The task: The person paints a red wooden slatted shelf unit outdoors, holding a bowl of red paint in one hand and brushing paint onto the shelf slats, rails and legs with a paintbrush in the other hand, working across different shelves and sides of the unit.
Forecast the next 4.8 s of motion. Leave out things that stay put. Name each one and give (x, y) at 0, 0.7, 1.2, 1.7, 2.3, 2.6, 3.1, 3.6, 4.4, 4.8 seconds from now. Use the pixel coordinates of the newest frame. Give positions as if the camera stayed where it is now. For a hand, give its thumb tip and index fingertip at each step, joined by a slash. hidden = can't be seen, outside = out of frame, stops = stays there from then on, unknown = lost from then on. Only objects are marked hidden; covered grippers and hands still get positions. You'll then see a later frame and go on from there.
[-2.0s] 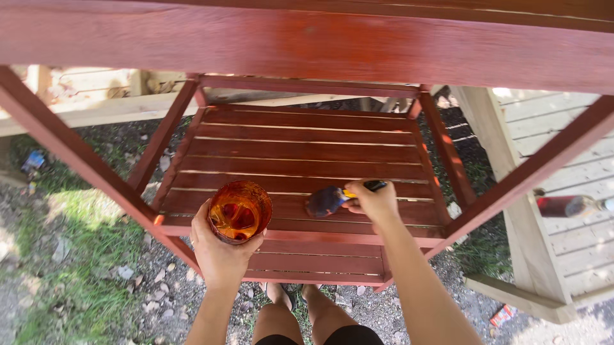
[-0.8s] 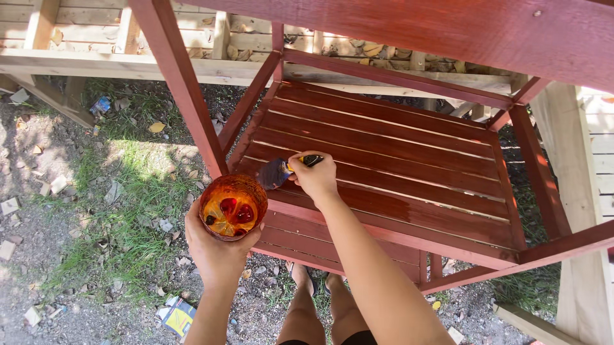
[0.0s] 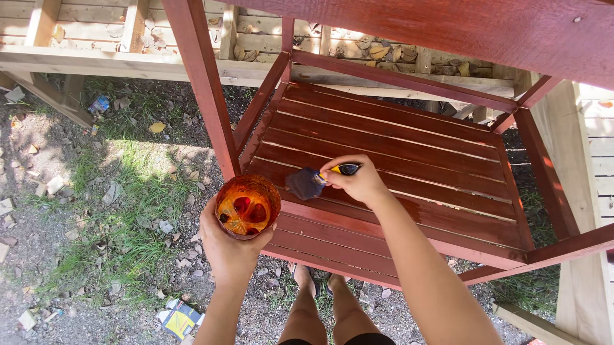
bowl of red paint: (247, 207) (245, 206) (253, 206) (238, 213) (318, 204) (363, 215) (392, 223) (393, 218) (420, 225) (420, 217)
paintbrush with yellow and black handle: (321, 177) (365, 178) (379, 174) (284, 150) (452, 203) (508, 226) (509, 244) (466, 266) (523, 266) (471, 249)
left hand: (272, 226)/(218, 197) (270, 226)/(217, 195) (276, 226)/(225, 195) (262, 231)/(210, 205) (336, 229)/(295, 187) (373, 241)/(343, 192) (396, 252)/(376, 196) (399, 248)/(375, 193) (424, 256)/(404, 197) (428, 247)/(404, 191)
right hand: (325, 174)/(322, 170) (369, 170)/(369, 167) (381, 160)/(383, 160) (283, 138)/(289, 142) (459, 193)/(464, 193) (516, 218)/(519, 219) (492, 239)/(502, 236) (464, 279)/(460, 263) (516, 281)/(519, 259) (466, 263)/(467, 245)

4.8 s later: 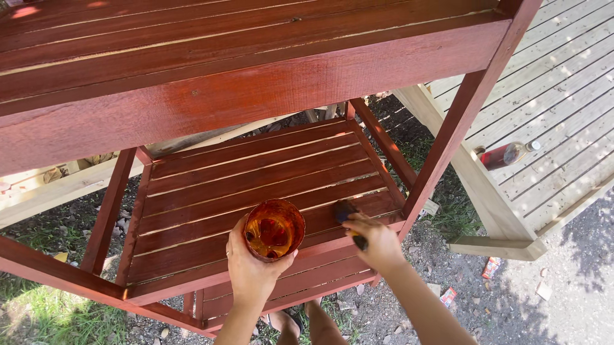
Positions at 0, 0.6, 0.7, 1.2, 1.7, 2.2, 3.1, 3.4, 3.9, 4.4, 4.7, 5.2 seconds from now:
bowl of red paint: (273, 230) (264, 219) (253, 220) (210, 237) (213, 247) (176, 264) (167, 265) (178, 262) (134, 285) (114, 301) (135, 289) (142, 284)
paintbrush with yellow and black handle: (351, 224) (343, 219) (321, 225) (310, 224) (338, 207) (235, 233) (269, 245) (340, 220) (273, 226) (201, 219) (187, 248) (135, 282)
left hand: (293, 250)/(248, 216) (287, 235)/(238, 208) (277, 235)/(227, 211) (240, 246)/(182, 236) (240, 258)/(186, 243) (204, 279)/(149, 260) (193, 280)/(140, 261) (203, 277)/(149, 257) (164, 297)/(101, 283) (144, 314)/(71, 304) (163, 302)/(97, 283) (173, 298)/(109, 273)
right hand: (354, 238)/(346, 223) (335, 226)/(335, 214) (313, 245)/(312, 224) (311, 236)/(301, 226) (336, 207)/(331, 200) (230, 232)/(225, 228) (267, 246)/(262, 242) (336, 219)/(340, 216) (268, 226)/(272, 216) (189, 215)/(201, 212) (174, 236)/(188, 239) (101, 295)/(133, 274)

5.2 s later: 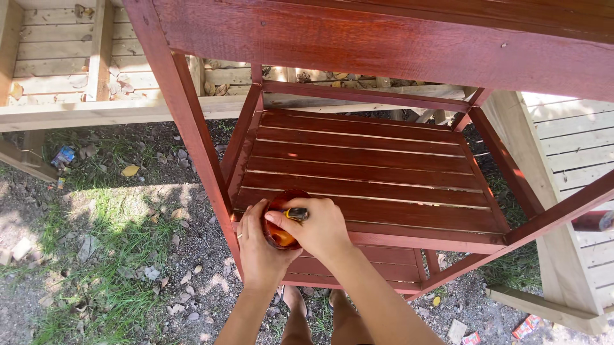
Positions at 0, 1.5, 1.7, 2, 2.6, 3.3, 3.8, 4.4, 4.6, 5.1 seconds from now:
bowl of red paint: (283, 221) (277, 213) (272, 215) (260, 220) (259, 220) (231, 230) (214, 246) (218, 249) (215, 249) (211, 248)
paintbrush with yellow and black handle: (291, 217) (395, 185) (357, 178) (305, 181) (417, 200) (374, 192) (271, 177) (300, 183) (261, 187) (269, 199)
left hand: (300, 244)/(264, 201) (291, 236)/(249, 199) (287, 237)/(244, 201) (277, 243)/(230, 209) (280, 241)/(231, 210) (253, 250)/(199, 222) (237, 264)/(184, 240) (243, 263)/(187, 243) (240, 264)/(184, 243) (236, 263)/(182, 245)
right hand: (267, 217)/(285, 210) (394, 173)/(396, 180) (354, 165)/(356, 174) (300, 167)/(306, 178) (416, 191)/(417, 197) (370, 180)/(377, 188) (267, 157)/(280, 164) (299, 170)/(308, 174) (259, 171)/(262, 182) (268, 184)/(270, 193)

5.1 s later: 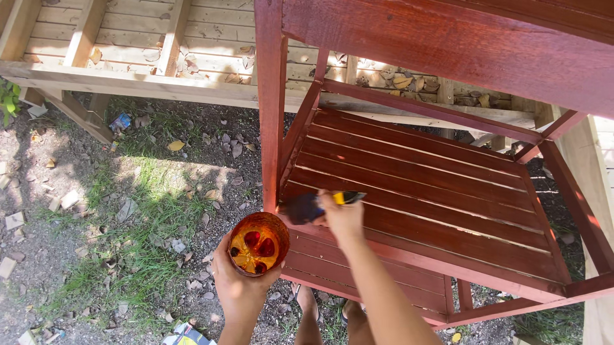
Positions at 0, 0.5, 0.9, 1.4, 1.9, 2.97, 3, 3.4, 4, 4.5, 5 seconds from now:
bowl of red paint: (258, 243) (290, 243) (344, 253) (373, 267) (449, 272) (496, 291) (497, 291) (509, 297) (520, 304) (499, 295) (450, 280)
paintbrush with yellow and black handle: (319, 203) (444, 242) (436, 266) (414, 278) (609, 329) (564, 339) (577, 342) (576, 339) (599, 335) (574, 333) (588, 341)
left hand: (280, 263)/(232, 235) (307, 267)/(264, 227) (356, 283)/(328, 229) (373, 297)/(356, 241) (447, 304)/(428, 246) (499, 321)/(478, 265) (500, 320)/(477, 265) (515, 326)/(490, 271) (526, 332)/(501, 276) (505, 324)/(481, 270) (460, 308)/(432, 255)
right hand: (321, 188)/(321, 197) (442, 227)/(447, 236) (456, 259)/(432, 248) (415, 280)/(413, 274) outside/(613, 324) outside/(576, 341) outside/(582, 342) outside/(576, 334) outside/(606, 336) outside/(577, 330) outside/(588, 336)

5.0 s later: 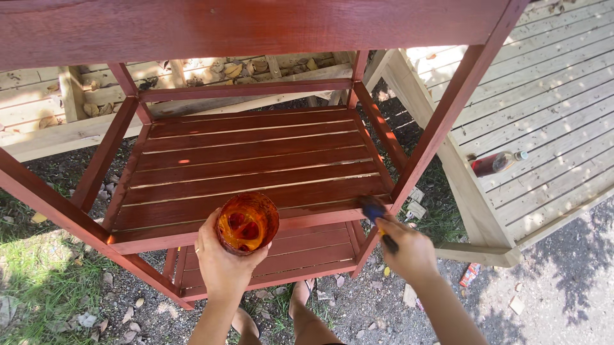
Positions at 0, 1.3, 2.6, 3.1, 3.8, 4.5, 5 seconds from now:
bowl of red paint: (247, 223) (187, 249) (73, 297) (50, 291) (88, 286) (63, 290) (91, 276)
paintbrush with yellow and black handle: (379, 222) (259, 233) (146, 281) (106, 257) (148, 262) (198, 209) (240, 203)
left hand: (267, 243)/(218, 210) (211, 269)/(156, 242) (105, 307)/(34, 295) (82, 305)/outside (112, 302)/(50, 284) (95, 304)/(20, 292) (119, 292)/(51, 274)
right hand: (382, 239)/(378, 219) (264, 247)/(258, 231) (136, 286)/(139, 274) (113, 250)/(118, 244) (152, 253)/(158, 247) (205, 198)/(206, 202) (245, 190)/(250, 193)

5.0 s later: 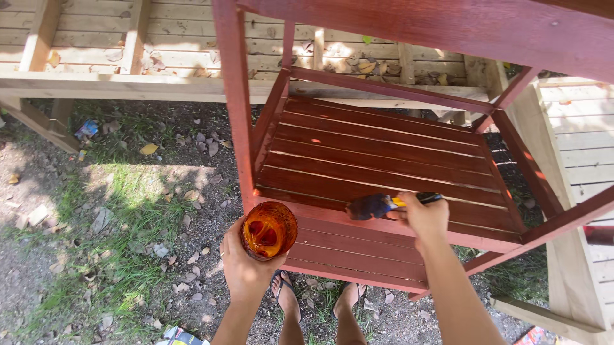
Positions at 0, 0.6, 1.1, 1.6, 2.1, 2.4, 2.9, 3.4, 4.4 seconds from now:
bowl of red paint: (269, 230) (319, 231) (312, 230) (293, 233) (277, 239) (267, 242) (263, 239) (269, 234) (388, 267)
paintbrush with yellow and black handle: (391, 204) (398, 205) (424, 204) (422, 196) (334, 175) (300, 174) (303, 170) (379, 199) (561, 306)
left hand: (283, 252)/(244, 218) (335, 254)/(297, 218) (331, 251)/(286, 221) (314, 250)/(266, 227) (302, 256)/(249, 235) (292, 257)/(240, 239) (285, 254)/(236, 235) (289, 253)/(244, 224) (389, 296)/(369, 238)
right hand: (403, 194)/(403, 197) (408, 197)/(404, 201) (432, 194)/(427, 195) (428, 185)/(423, 186) (335, 161)/(331, 164) (303, 161)/(301, 163) (307, 156)/(306, 160) (388, 189)/(385, 192) (585, 320)/(572, 311)

